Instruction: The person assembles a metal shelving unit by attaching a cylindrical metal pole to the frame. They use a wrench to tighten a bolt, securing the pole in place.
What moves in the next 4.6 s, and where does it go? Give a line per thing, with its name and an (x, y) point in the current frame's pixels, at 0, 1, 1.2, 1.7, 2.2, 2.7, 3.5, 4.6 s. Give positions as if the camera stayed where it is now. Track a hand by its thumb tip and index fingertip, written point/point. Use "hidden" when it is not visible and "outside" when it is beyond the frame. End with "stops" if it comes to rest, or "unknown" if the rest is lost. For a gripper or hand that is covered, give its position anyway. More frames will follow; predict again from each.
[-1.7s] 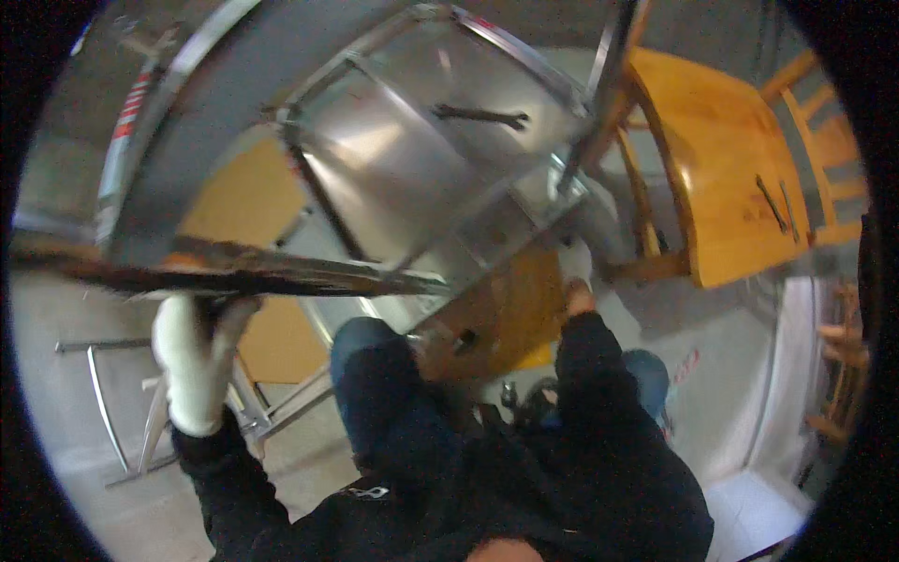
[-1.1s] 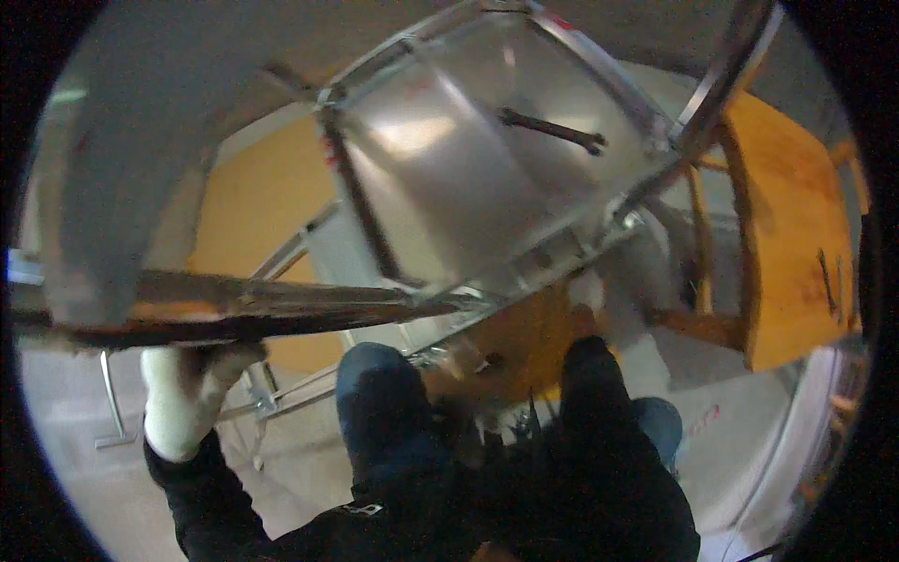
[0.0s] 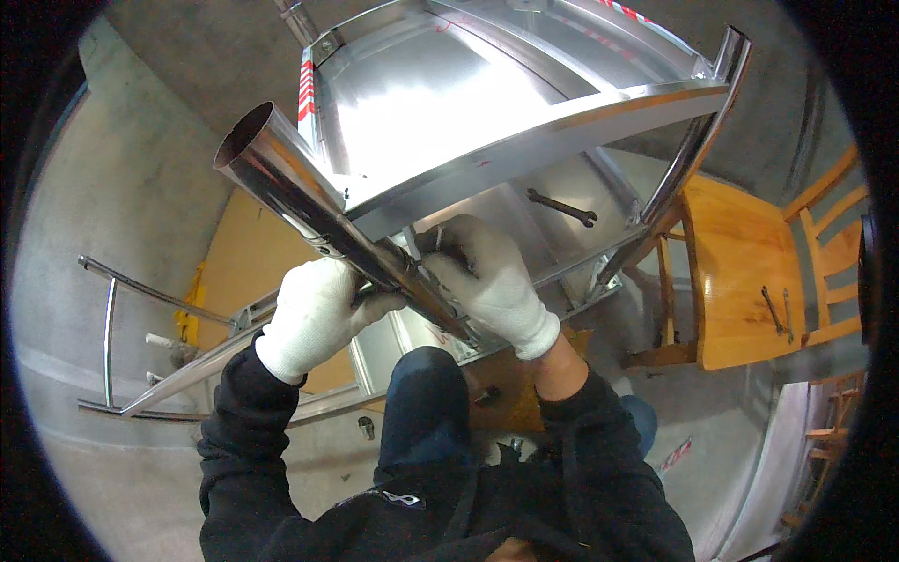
small metal hex key: (410, 242) (426, 246) (423, 254) (413, 225) (401, 229) (415, 218) (410, 256) (423, 254)
right hand: (430, 259)/(427, 242) (424, 264)/(422, 245) (423, 265)/(422, 247) (413, 257)/(415, 233) (413, 254)/(414, 236) (420, 222)/(428, 212) (417, 271)/(392, 233) (429, 267)/(420, 242)

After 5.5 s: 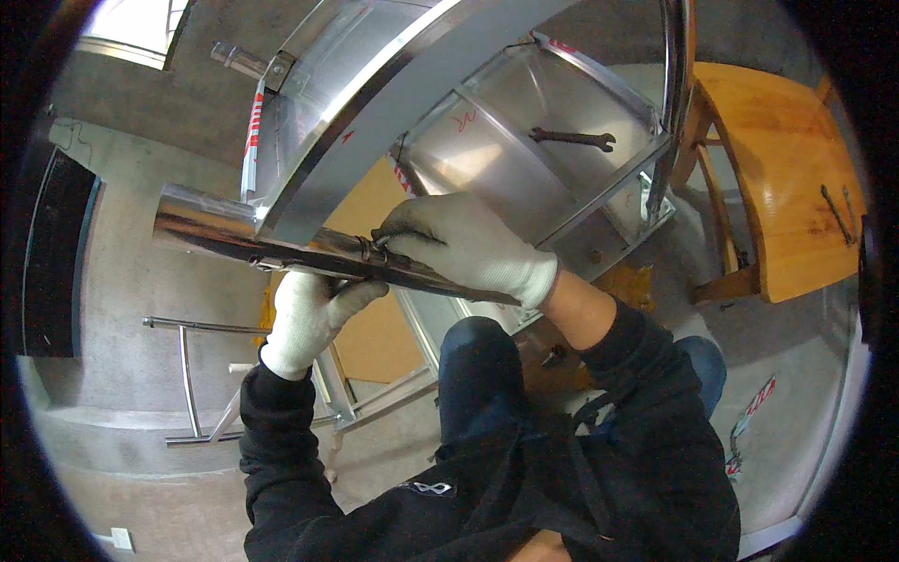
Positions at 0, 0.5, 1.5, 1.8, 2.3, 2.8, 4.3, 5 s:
small metal hex key: (379, 240) (380, 241) (400, 269) (396, 279) (366, 278) (394, 229) (370, 221) (385, 244)
right hand: (393, 246)/(391, 235) (388, 248)/(396, 242) (407, 296)/(387, 256) (396, 296)/(381, 259) (400, 262)/(388, 246) (396, 246)/(394, 220) (381, 253)/(381, 230) (372, 228)/(392, 247)

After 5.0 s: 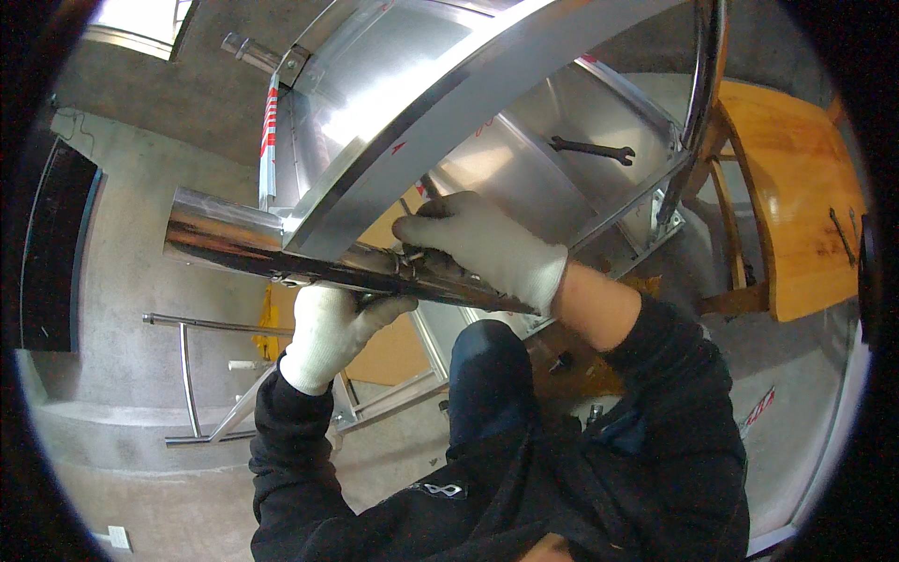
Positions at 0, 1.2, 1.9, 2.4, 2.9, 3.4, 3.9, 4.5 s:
small metal hex key: (409, 253) (443, 278) (404, 272) (403, 270) (415, 274) (437, 239) (410, 253) (401, 260)
right hand: (397, 237)/(414, 256) (427, 268)/(432, 263) (431, 299)/(423, 279) (430, 298)/(434, 281) (389, 255)/(406, 258) (430, 251)/(433, 231) (430, 282)/(425, 272) (429, 291)/(427, 277)

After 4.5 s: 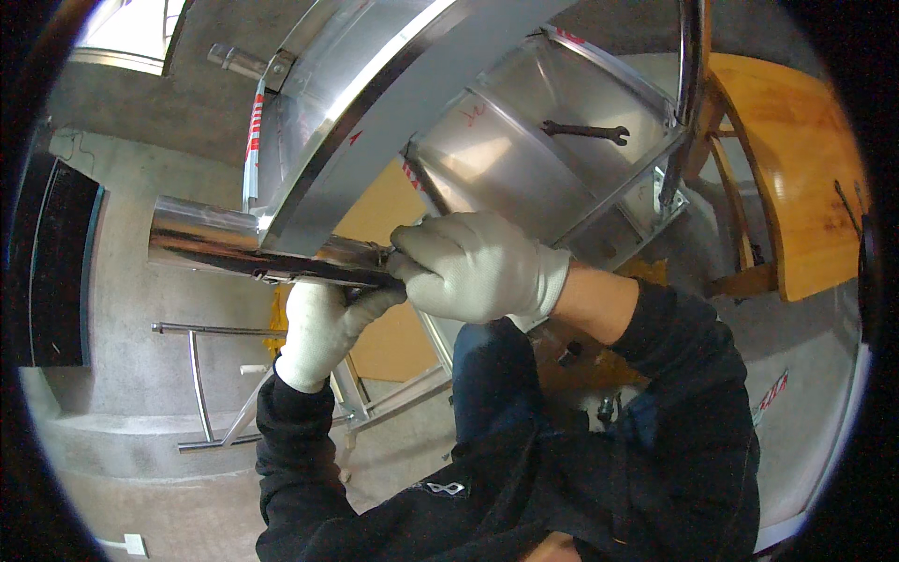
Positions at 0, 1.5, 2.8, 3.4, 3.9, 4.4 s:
small metal hex key: (386, 254) (399, 242) (384, 208) (393, 235) (401, 236) (408, 228)
right hand: (417, 284)/(413, 269) (372, 225)/(368, 214) (403, 259)/(388, 243) (400, 252)/(363, 224) (402, 248)/(374, 219) (412, 244)/(404, 228)

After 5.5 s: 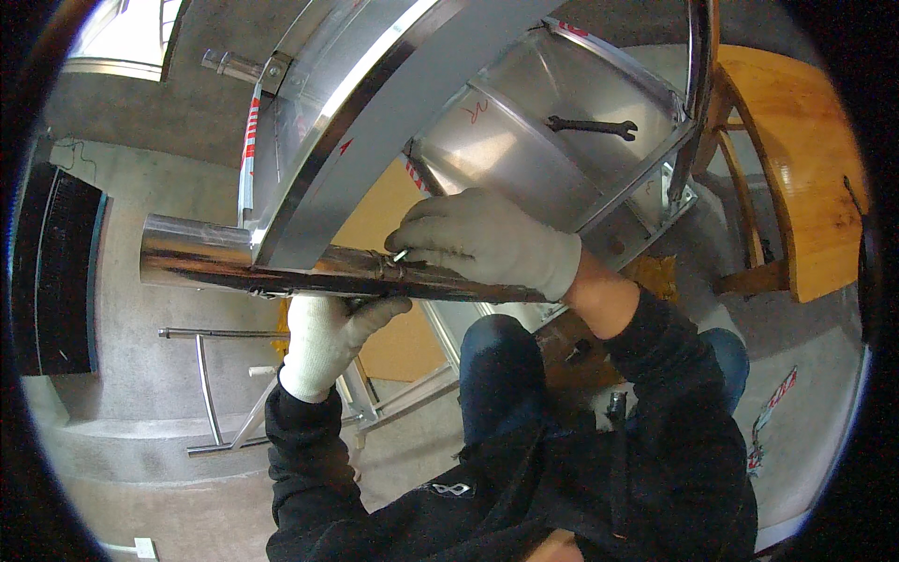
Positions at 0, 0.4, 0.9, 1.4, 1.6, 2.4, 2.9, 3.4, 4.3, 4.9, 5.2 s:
small metal hex key: (402, 254) (396, 255) (391, 259) (390, 228) (384, 226) (382, 260) (424, 276) (435, 213) (401, 257) (393, 259) (391, 256)
right hand: (416, 262)/(397, 245) (417, 263)/(393, 249) (418, 261)/(398, 246) (421, 253)/(404, 240) (415, 254)/(400, 242) (409, 272)/(404, 254) (390, 263)/(408, 286) (427, 240)/(423, 235) (421, 268)/(404, 249) (417, 263)/(400, 248) (399, 269)/(414, 262)

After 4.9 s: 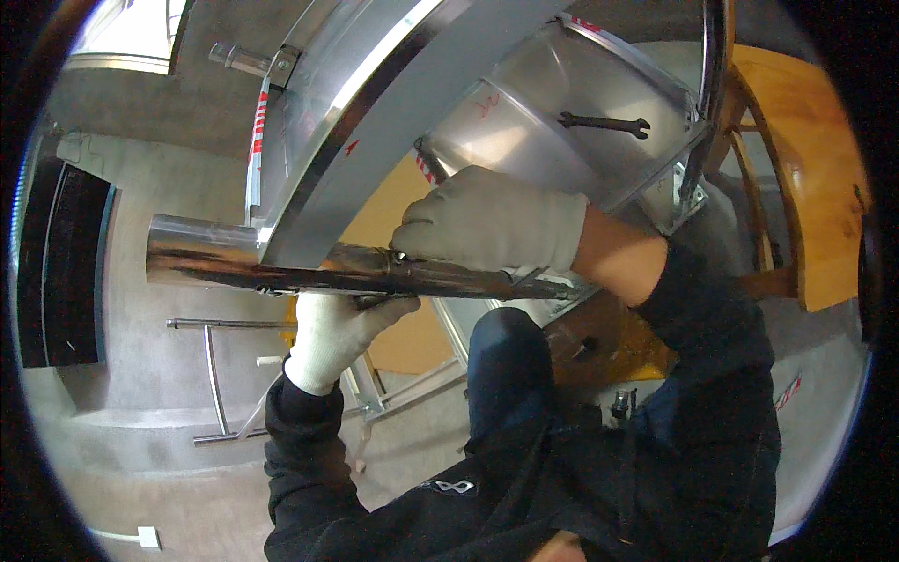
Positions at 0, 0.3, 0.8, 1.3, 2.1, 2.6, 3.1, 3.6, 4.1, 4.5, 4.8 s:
small metal hex key: (402, 254) (399, 251) (407, 248) (415, 244) (405, 250) (388, 244) (386, 203) (389, 203) (378, 201) stops
right hand: (426, 258)/(408, 243) (407, 265)/(423, 257) (412, 247)/(422, 270) (421, 263)/(418, 245) (422, 264)/(402, 243) (425, 255)/(405, 241) (422, 263)/(410, 248) (431, 262)/(422, 247) (426, 261)/(412, 249) (421, 255)/(403, 240) (437, 243)/(398, 240)

